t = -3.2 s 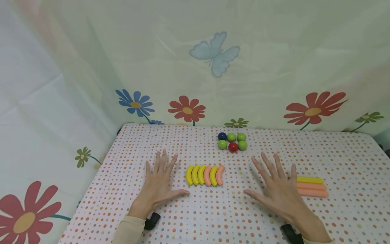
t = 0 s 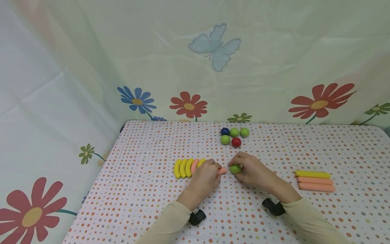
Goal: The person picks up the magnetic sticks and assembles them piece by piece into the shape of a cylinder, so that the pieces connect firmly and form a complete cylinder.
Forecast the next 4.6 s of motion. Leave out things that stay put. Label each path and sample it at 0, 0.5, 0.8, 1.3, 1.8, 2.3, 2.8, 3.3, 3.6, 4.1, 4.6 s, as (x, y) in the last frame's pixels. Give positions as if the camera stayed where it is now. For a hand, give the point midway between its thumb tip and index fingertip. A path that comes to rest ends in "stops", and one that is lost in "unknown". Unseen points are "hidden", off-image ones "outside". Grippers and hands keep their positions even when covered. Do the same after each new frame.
green magnetic ball: (235, 169) (232, 168) (234, 169) (249, 170) (260, 174) (260, 174) (256, 174) (250, 169) (250, 171) (249, 184) (255, 184)
green magnetic ball: (225, 140) (225, 140) (225, 140) (225, 140) (229, 140) (226, 147) (219, 171) (223, 165) (223, 164) (224, 168) (233, 163)
pink curved magnetic stick: (222, 171) (222, 168) (223, 169) (233, 170) (243, 173) (243, 173) (240, 171) (236, 162) (236, 162) (237, 168) (245, 166)
yellow curved magnetic stick: (201, 163) (201, 163) (201, 163) (201, 163) (201, 163) (201, 163) (201, 163) (201, 163) (201, 163) (201, 163) (210, 166)
left hand: (228, 173) (230, 170) (230, 170) (232, 150) (236, 141) (233, 148) (230, 171) (235, 167) (235, 166) (235, 168) (217, 163)
right hand: (241, 172) (237, 171) (236, 171) (250, 173) (260, 176) (260, 177) (256, 174) (252, 167) (251, 168) (245, 170) (254, 168)

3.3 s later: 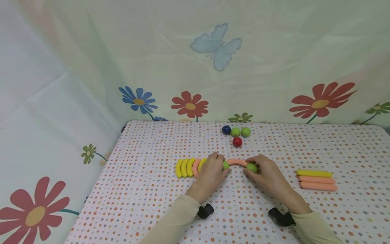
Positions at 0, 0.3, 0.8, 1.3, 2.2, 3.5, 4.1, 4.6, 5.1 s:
green magnetic ball: (252, 168) (251, 170) (250, 183) (256, 183) (254, 184) (260, 190) (267, 196) (258, 195) (251, 194)
green magnetic ball: (225, 165) (224, 164) (226, 168) (235, 162) (234, 162) (242, 165) (256, 166) stops
red magnetic ball: (237, 142) (237, 142) (237, 142) (237, 142) (237, 142) (237, 142) (240, 144) (221, 156) (224, 162)
pink curved magnetic stick: (238, 162) (238, 162) (238, 168) (247, 166) (246, 166) hidden (265, 173) (266, 187) (259, 186)
yellow curved magnetic stick: (202, 164) (202, 164) (202, 164) (211, 165) (225, 163) (228, 167) (241, 164) (242, 162) (240, 159)
left hand: (236, 166) (236, 166) (237, 168) (218, 163) (234, 164) (236, 155) (247, 143) (233, 157) (235, 164)
right hand: (254, 166) (253, 167) (247, 169) (256, 168) (254, 168) (252, 165) (267, 167) (266, 168) (263, 168)

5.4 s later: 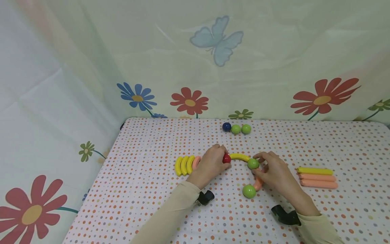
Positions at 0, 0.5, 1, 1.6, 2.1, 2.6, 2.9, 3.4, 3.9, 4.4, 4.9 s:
green magnetic ball: (249, 191) (248, 192) (248, 192) (248, 192) (248, 192) (248, 192) (247, 193) (230, 188) (216, 181) (214, 176) (214, 176)
green magnetic ball: (253, 163) (253, 163) (251, 161) (255, 161) (255, 162) (255, 165) (257, 166) (254, 171) (250, 174) (247, 177) (243, 180)
pink curved magnetic stick: (258, 184) (258, 185) (258, 185) (258, 185) (258, 185) (258, 185) (251, 186) (240, 190) (236, 188) (232, 187) (228, 186)
yellow curved magnetic stick: (240, 157) (240, 156) (240, 157) (242, 157) (243, 157) (243, 158) (244, 158) (245, 160) (243, 163) (243, 163) (241, 166)
pink curved magnetic stick: (196, 162) (196, 162) (199, 161) (203, 160) (218, 161) (220, 160) stops
left hand: (237, 161) (238, 160) (225, 158) (210, 162) (224, 164) (228, 161) stops
right hand: (262, 166) (258, 163) (249, 158) (253, 159) (254, 160) (250, 161) (249, 197) (235, 191) (224, 181) (222, 178) (236, 164)

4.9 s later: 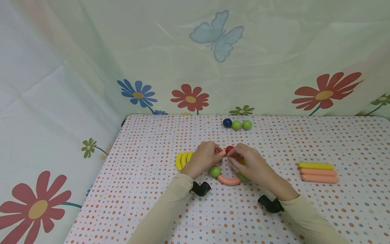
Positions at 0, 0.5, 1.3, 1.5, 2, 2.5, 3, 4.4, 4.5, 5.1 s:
yellow straight magnetic stick: (316, 166) (316, 166) (316, 166) (316, 166) (316, 166) (316, 166) (316, 166) (241, 144) (235, 140) (231, 141)
right hand: (237, 160) (240, 151) (237, 155) (242, 159) (249, 181) (255, 175) (320, 166) (249, 148) (243, 143) (239, 141)

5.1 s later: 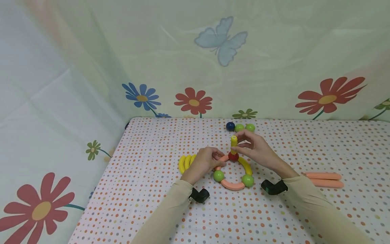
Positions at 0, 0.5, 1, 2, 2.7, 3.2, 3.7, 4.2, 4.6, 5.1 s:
pink straight magnetic stick: (323, 176) (323, 176) (321, 174) (319, 171) (251, 165) (251, 171) stops
pink straight magnetic stick: (327, 183) (327, 183) (327, 183) (327, 183) (327, 183) (327, 183) (327, 183) (327, 183) (325, 183) (304, 176)
right hand: (242, 144) (242, 145) (275, 147) (323, 171) (259, 168) (257, 172) (259, 173) (299, 171) (322, 181) (305, 175)

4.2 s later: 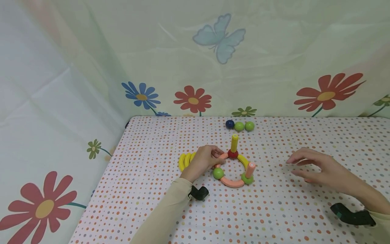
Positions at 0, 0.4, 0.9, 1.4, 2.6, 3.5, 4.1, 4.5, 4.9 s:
green magnetic ball: (249, 126) (249, 126) (249, 126) (249, 126) (249, 126) (249, 126) (249, 126) (250, 130) (252, 137)
pink straight magnetic stick: (310, 180) (322, 179) (303, 173) (251, 136) (214, 163) (216, 165) stops
right hand: (298, 168) (321, 178) (304, 172) (260, 140) (221, 163) (245, 142) (256, 124) (258, 131) (256, 139)

